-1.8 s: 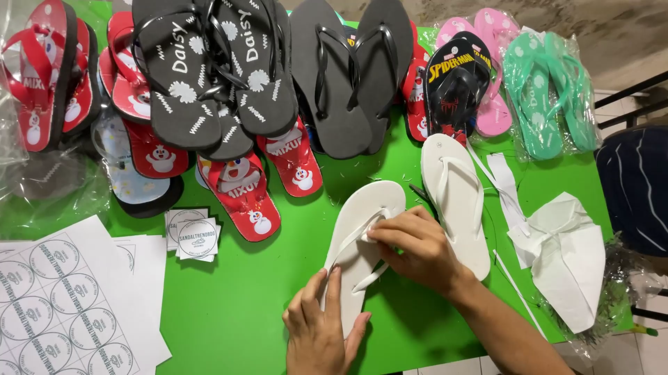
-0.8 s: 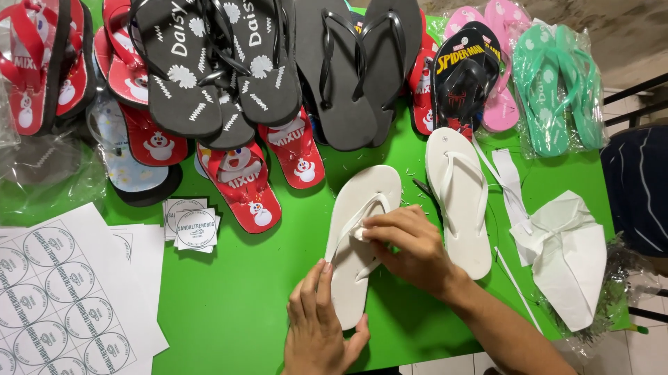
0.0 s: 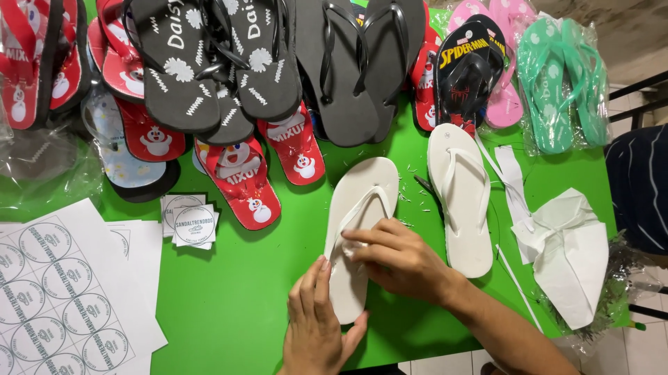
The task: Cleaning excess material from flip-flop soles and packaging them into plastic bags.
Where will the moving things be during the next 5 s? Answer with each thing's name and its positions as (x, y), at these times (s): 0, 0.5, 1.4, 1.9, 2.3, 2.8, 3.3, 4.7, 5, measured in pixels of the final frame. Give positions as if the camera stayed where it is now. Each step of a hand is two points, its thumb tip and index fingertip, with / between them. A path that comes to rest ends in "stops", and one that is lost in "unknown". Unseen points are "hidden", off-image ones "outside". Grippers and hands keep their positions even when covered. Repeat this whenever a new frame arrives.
white flip-flop: (358, 239) (357, 237) (355, 240) (356, 236) (357, 233) (354, 238) (412, 245) (428, 245) (377, 249)
small white tissue wad: (350, 247) hidden hidden hidden (405, 196) (436, 229) hidden hidden (408, 271)
left hand: (365, 309)/(326, 266) (365, 309)/(321, 260) (362, 311)/(324, 282) (362, 309)/(320, 269) (369, 308)/(341, 260) (354, 320)/(321, 281) (346, 326)/(344, 279) (396, 332)/(328, 249) (372, 302)/(335, 238)
right hand: (356, 260)/(354, 257) (364, 265)/(343, 258) (366, 258)/(339, 251) (353, 281)/(338, 272) (416, 206)/(407, 189) (437, 213)/(439, 207) (503, 257)/(410, 188) (477, 230)/(398, 195) (436, 224)/(370, 216)

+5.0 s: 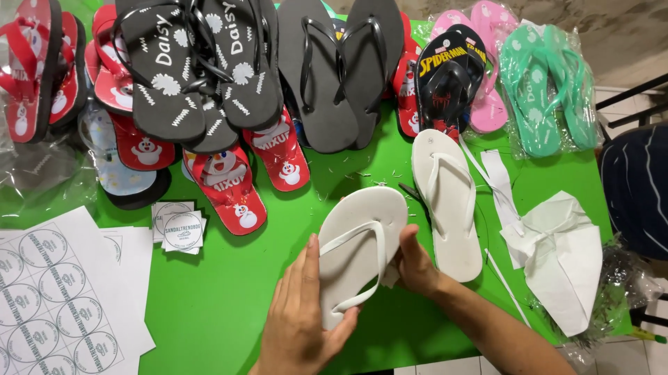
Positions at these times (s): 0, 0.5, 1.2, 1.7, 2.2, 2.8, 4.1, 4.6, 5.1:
white flip-flop: (357, 253) (319, 240) (319, 253) stops
small white tissue wad: (389, 275) (390, 220) (349, 229) (333, 251) (344, 225) hidden hidden hidden hidden
left hand: (353, 306)/(312, 242) (328, 279)/(292, 241) (312, 274)/(304, 268) (316, 276)/(298, 256) (317, 278)/(302, 258) (316, 280)/(303, 261) (315, 280)/(302, 254) (315, 282)/(307, 256) (311, 277)/(309, 248)
right hand: (413, 227)/(353, 221) (390, 227)/(394, 182) (349, 244)/(348, 221) (337, 250)/(332, 240) (349, 227)/(350, 218) (341, 235)/(342, 232) (347, 232)/(344, 239) (325, 278)/(320, 278) (329, 252)/(323, 259)

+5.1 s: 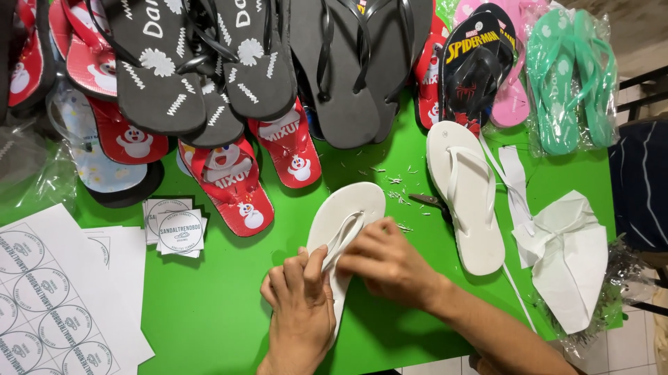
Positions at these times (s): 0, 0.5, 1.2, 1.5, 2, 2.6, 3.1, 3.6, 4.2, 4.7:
white flip-flop: (337, 255) (340, 256) (338, 261) (337, 260) (337, 267) (332, 271) (331, 276) (333, 272) stops
small white tissue wad: hidden hidden (371, 214) (378, 199) (370, 208) (344, 228) (317, 250) (352, 205) (315, 261) (331, 240)
left hand: (323, 277)/(323, 249) (326, 282)/(321, 248) (333, 286)/(346, 255) (324, 294)/(344, 260) (374, 334)/(345, 274) (346, 313)/(355, 275) (347, 316)/(354, 294) (343, 312)/(356, 273) (352, 316)/(356, 295) (342, 307)/(357, 269)
right hand: (350, 258)/(341, 264) (373, 217)/(367, 226) (380, 212)/(374, 211) (386, 201)/(385, 193) (377, 209)/(376, 198) (348, 233)/(350, 225) (320, 256)/(322, 253) (355, 208)/(358, 210) (319, 268)/(319, 267) (345, 223)/(349, 219)

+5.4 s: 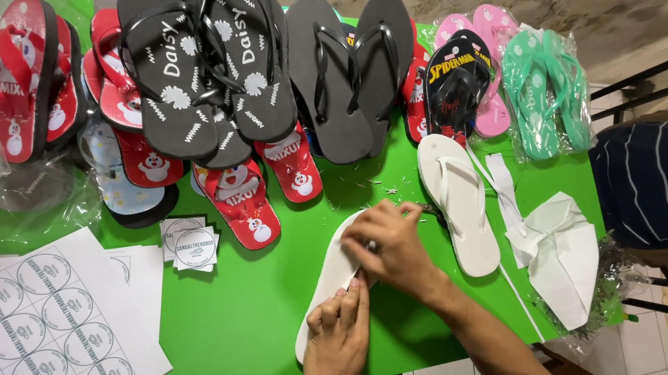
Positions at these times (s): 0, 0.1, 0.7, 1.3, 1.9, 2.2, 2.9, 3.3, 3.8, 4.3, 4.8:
small white tissue wad: (353, 221) (357, 216) (329, 261) (346, 237) (363, 215) (362, 214) (360, 214) (359, 214) (387, 191) (362, 226) (385, 209)
right hand: (340, 243)/(344, 242) (354, 224)/(359, 223) (332, 267)/(333, 264) (346, 249)/(348, 249) (364, 219)/(370, 219) (356, 226)/(361, 222) (342, 243)/(345, 243) (357, 220)/(363, 217) (389, 199)/(392, 195) (368, 229)/(363, 228) (401, 208)/(391, 207)

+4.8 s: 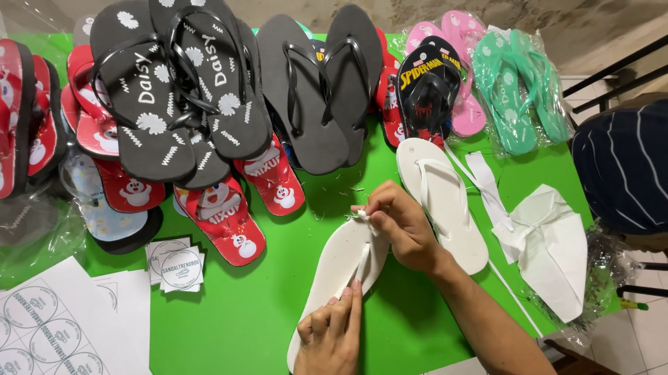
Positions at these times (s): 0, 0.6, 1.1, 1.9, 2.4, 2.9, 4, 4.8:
white flip-flop: (341, 284) (338, 288) (343, 289) (337, 292) (343, 289) (341, 291) (327, 277) (326, 278)
small white tissue wad: (361, 216) (350, 231) (371, 225) (349, 245) (378, 221) (371, 221) (369, 267) (362, 244)
left hand: (341, 317)/(355, 285) (340, 315)/(357, 286) (342, 315)/(356, 288) (343, 324)/(356, 289) (345, 325)/(357, 287) (345, 326)/(356, 288) (343, 310)/(329, 277) (346, 311)/(325, 278)
right hand: (376, 214)/(368, 213) (359, 224)/(354, 226) (381, 217)/(372, 219) (357, 236)/(351, 240) (387, 213)/(378, 216) (375, 210)/(370, 215) (372, 271)/(373, 266) (365, 246)/(366, 244)

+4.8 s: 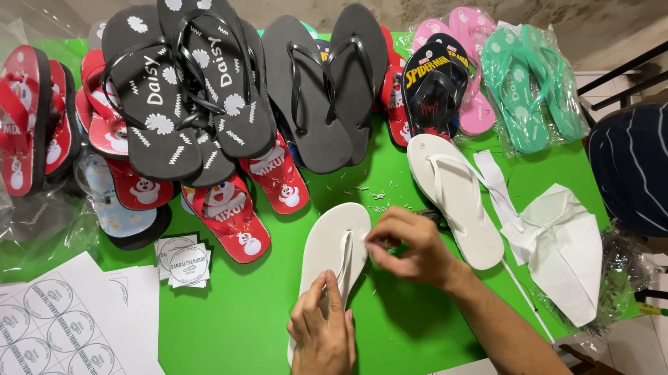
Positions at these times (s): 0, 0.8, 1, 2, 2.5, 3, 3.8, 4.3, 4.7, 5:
white flip-flop: (330, 276) (325, 282) (326, 283) (321, 289) (327, 285) (330, 283) (331, 283) (330, 279) stops
small white tissue wad: (365, 243) (316, 280) (325, 248) (306, 276) (343, 202) (364, 187) (371, 222) (352, 271) (341, 255) (337, 240)
left hand: (350, 310)/(328, 276) (342, 319)/(347, 290) (342, 315)/(348, 283) (349, 317)/(353, 304) (350, 316)/(356, 288) (349, 312)/(356, 287) (336, 314)/(352, 287) (348, 312)/(318, 278) (345, 313)/(314, 281) (344, 313)/(314, 283)
right hand: (368, 245)/(369, 243) (322, 279)/(323, 275) (329, 250)/(331, 248) (321, 282)/(311, 278) (345, 209)/(345, 206) (367, 191)/(371, 189) (377, 229)/(371, 221) (354, 278)/(350, 269) (335, 259)/(341, 255) (336, 245)/(345, 246)

